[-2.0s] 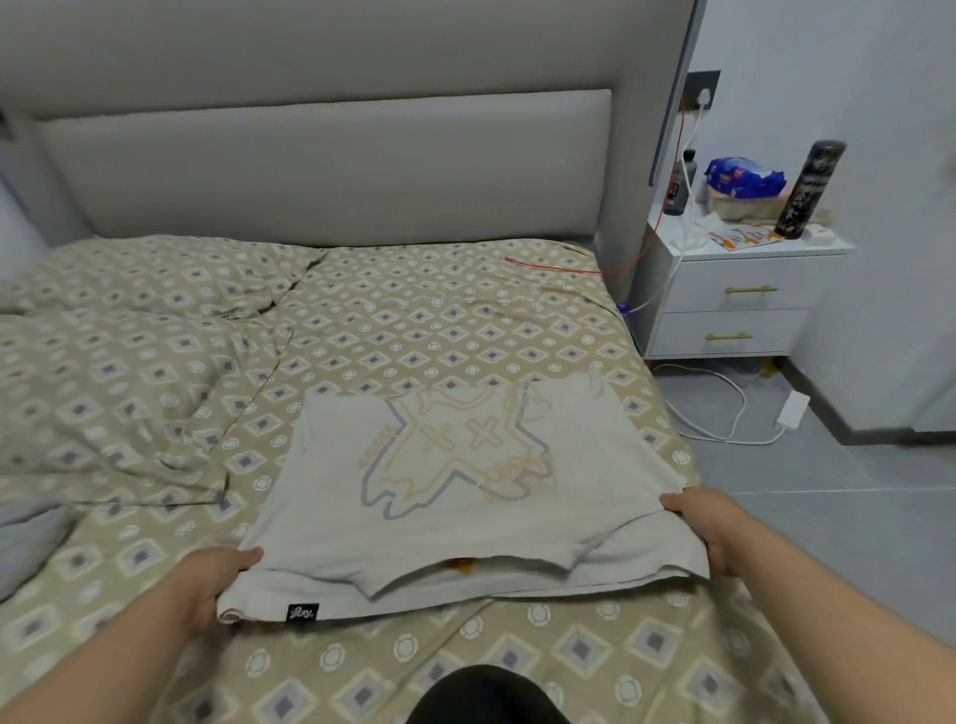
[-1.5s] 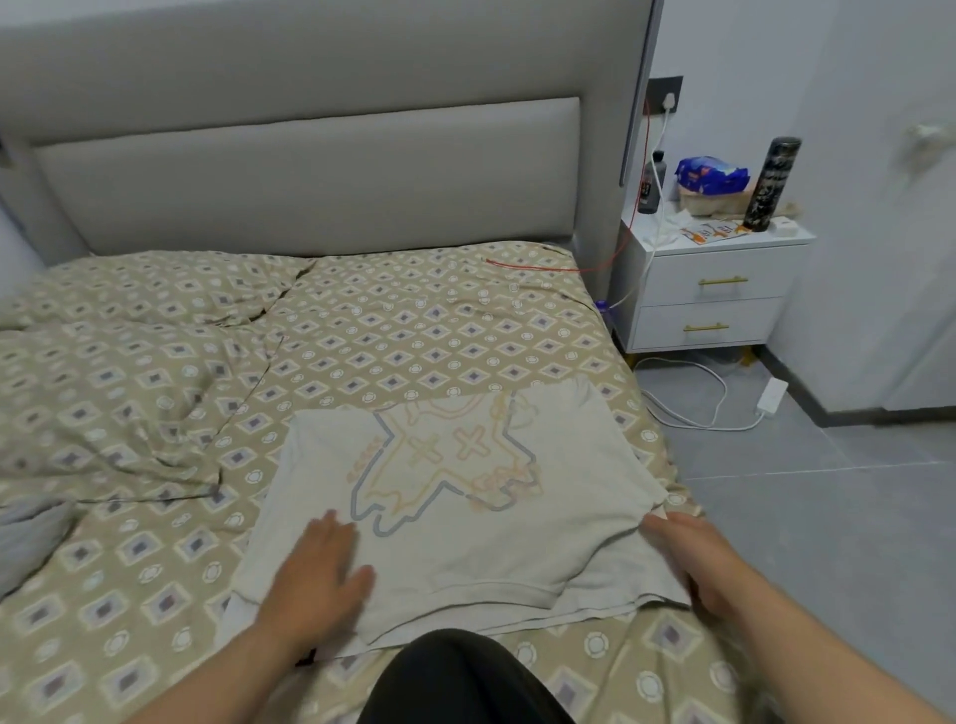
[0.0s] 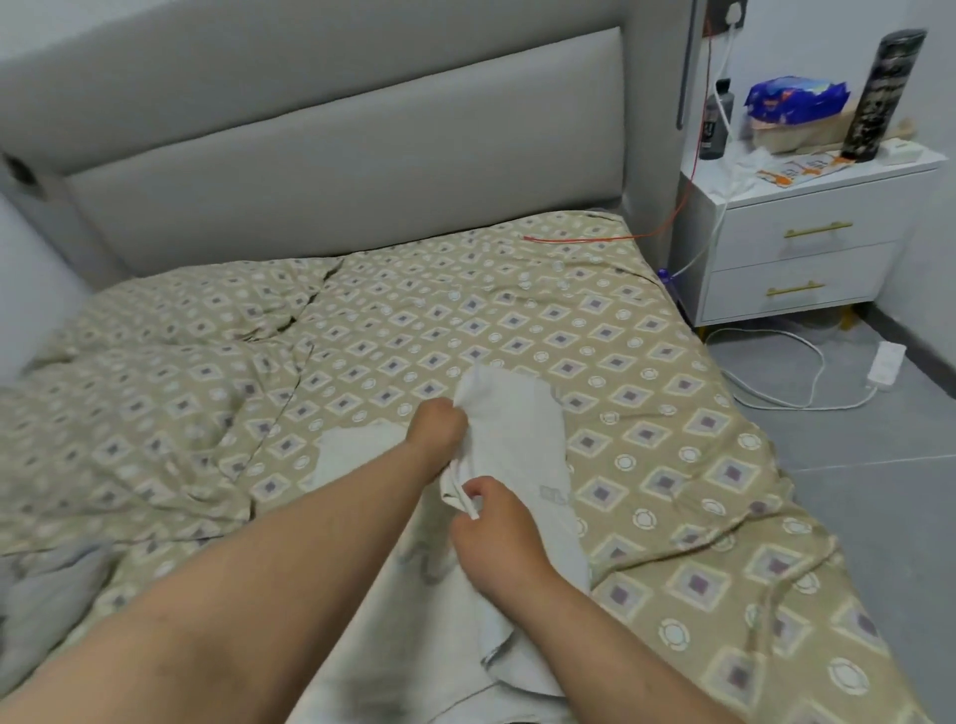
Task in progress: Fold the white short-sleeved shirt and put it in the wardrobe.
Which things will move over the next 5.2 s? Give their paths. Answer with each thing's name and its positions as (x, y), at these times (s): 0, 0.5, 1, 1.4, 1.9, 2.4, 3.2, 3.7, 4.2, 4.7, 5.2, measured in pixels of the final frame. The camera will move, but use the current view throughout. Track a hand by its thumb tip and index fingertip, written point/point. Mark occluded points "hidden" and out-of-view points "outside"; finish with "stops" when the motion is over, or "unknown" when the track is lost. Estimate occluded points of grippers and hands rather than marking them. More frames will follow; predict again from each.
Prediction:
white printed short-sleeved shirt: (456, 515) (415, 556) (410, 555) (421, 550) (400, 562) (374, 578) (364, 592) (388, 585) (352, 595) outside (412, 689)
left hand: (450, 425)/(458, 427) (361, 507)/(362, 518) (342, 556)/(333, 565) (377, 461)/(376, 466) (333, 456)/(339, 430) (289, 606)/(263, 616) (257, 698)/(233, 721) (296, 644)/(301, 647) (233, 664)/(238, 638) outside (288, 651)/(302, 681)
right hand: (465, 515)/(452, 490) (357, 596)/(373, 576) (334, 618)/(355, 591) (356, 580)/(358, 591) (301, 618)/(312, 628) (422, 571)/(401, 579) (484, 651)/(513, 674) (482, 640)/(480, 635) (505, 631)/(465, 599) outside (534, 573)/(533, 606)

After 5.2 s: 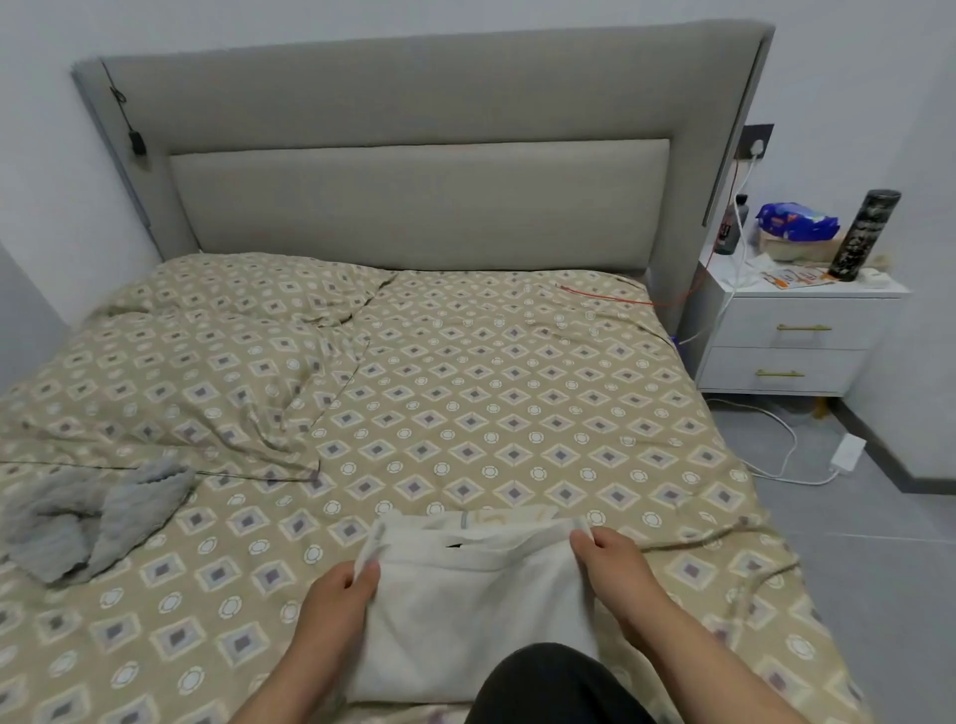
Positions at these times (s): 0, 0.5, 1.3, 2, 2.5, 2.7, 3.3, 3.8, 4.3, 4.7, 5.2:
white printed short-sleeved shirt: (472, 605) (468, 582) (471, 573) (483, 574) (469, 574) (477, 571) (747, 567) (915, 548) outside outside outside
left hand: (374, 563)/(381, 588) (375, 513)/(373, 550) (410, 523)/(399, 496) (436, 516)/(392, 487) (411, 569)/(381, 588) (410, 561)/(407, 559) (656, 509)/(648, 518) (787, 473)/(772, 464) (906, 424)/(892, 426) outside outside
right hand: (577, 531)/(570, 558) (552, 491)/(556, 504) (520, 567)/(521, 518) (543, 545)/(567, 511) (536, 549)/(559, 557) (558, 546)/(559, 545) (895, 552)/(878, 505) outside outside outside outside

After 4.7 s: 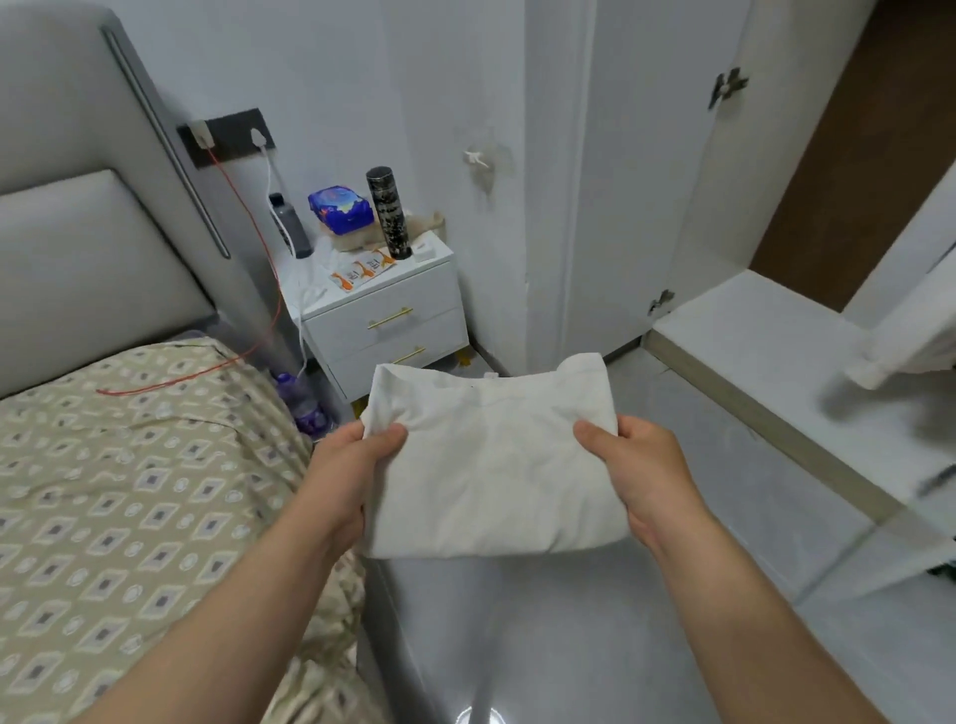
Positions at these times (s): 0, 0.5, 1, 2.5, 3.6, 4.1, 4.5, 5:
white printed short-sleeved shirt: (493, 466) (733, 177) outside outside outside outside outside outside
left hand: (407, 434)/(408, 432) (566, 101)/(551, 139) outside outside outside outside outside outside
right hand: (576, 428)/(575, 431) (915, 148)/(910, 167) outside outside outside outside outside outside

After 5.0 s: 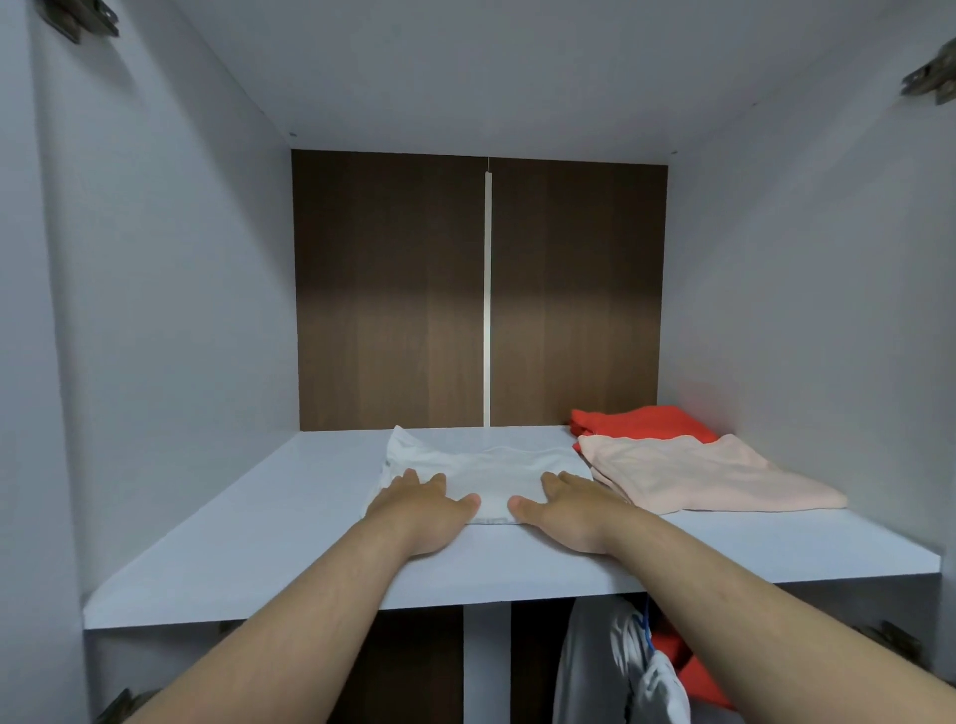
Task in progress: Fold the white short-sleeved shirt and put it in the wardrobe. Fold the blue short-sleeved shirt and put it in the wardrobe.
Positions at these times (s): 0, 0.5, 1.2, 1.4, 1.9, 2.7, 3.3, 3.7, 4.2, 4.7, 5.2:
white printed short-sleeved shirt: (485, 482) (480, 462) (486, 436) (487, 432) (486, 429) (486, 438) (486, 438) (486, 438) (486, 438) hidden hidden
left hand: (474, 491)/(438, 472) (468, 472)/(439, 456) (474, 444)/(449, 433) (474, 440)/(450, 430) (475, 445)/(453, 430) (449, 454)/(437, 444) (487, 516)/(483, 491) (600, 564)/(589, 506) outside unknown
right hand: (510, 495)/(544, 473) (501, 472)/(534, 454) (501, 442)/(527, 431) (501, 438)/(526, 427) (503, 437)/(527, 427) (534, 444)/(540, 443) (580, 508)/(566, 472) (778, 571)/(739, 511) outside unknown

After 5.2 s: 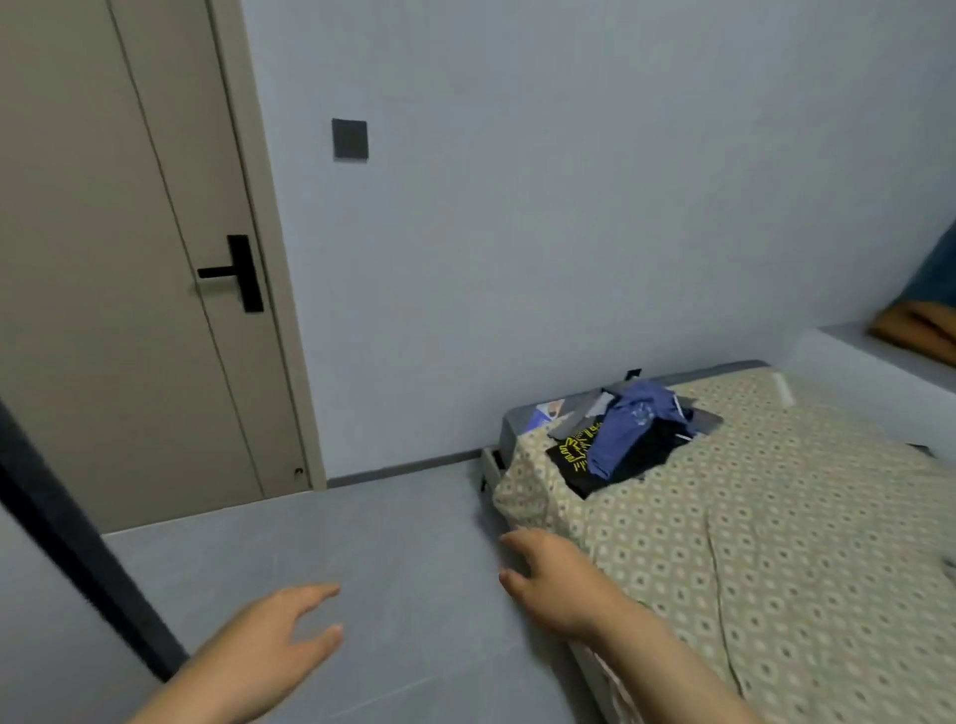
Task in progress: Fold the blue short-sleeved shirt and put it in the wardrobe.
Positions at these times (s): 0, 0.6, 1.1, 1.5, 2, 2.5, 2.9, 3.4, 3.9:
blue short-sleeved shirt with leaf print: (630, 421) (630, 421) (630, 421) (630, 421) (630, 421) (630, 421) (626, 424) (632, 435) (650, 520)
left hand: (346, 619)/(342, 573) (577, 490)/(567, 462) (609, 444)/(604, 428) (581, 407)/(577, 403) (563, 404)/(560, 402) (598, 451)/(595, 441) (605, 470)/(597, 457) (609, 467)/(608, 456) (642, 528)/(631, 526)
right hand: (499, 569)/(498, 541) (700, 501)/(691, 479) (713, 455)/(708, 444) (664, 401)/(662, 395) (647, 399)/(645, 394) (663, 455)/(649, 433) (625, 451)/(613, 427) (632, 468)/(636, 437) (659, 529)/(671, 534)

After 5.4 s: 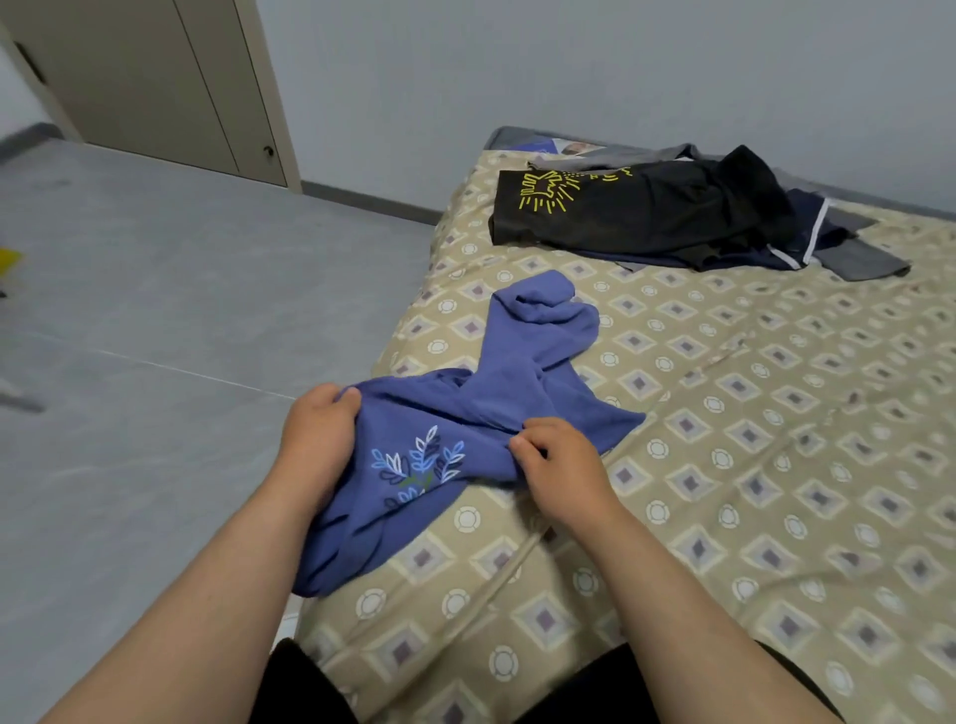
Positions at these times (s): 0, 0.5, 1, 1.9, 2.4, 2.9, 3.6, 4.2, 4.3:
blue short-sleeved shirt with leaf print: (460, 425) (472, 427) (477, 425) (477, 431) (482, 432) (473, 450) (486, 445) (483, 427) (483, 428)
left hand: (356, 391)/(356, 417) (415, 432)/(412, 421) (408, 422)/(409, 429) (399, 394)/(399, 390) (441, 440)/(434, 437) (412, 475)/(412, 476) (408, 448)/(386, 457) (460, 452)/(459, 455) (455, 457)/(461, 450)
right hand: (514, 437)/(518, 467) (511, 448)/(534, 377) (548, 418)/(542, 385) (623, 397)/(607, 379) (466, 473)/(456, 452) (584, 426)/(581, 401) (601, 418)/(594, 407) (470, 443)/(467, 449) (473, 444)/(480, 458)

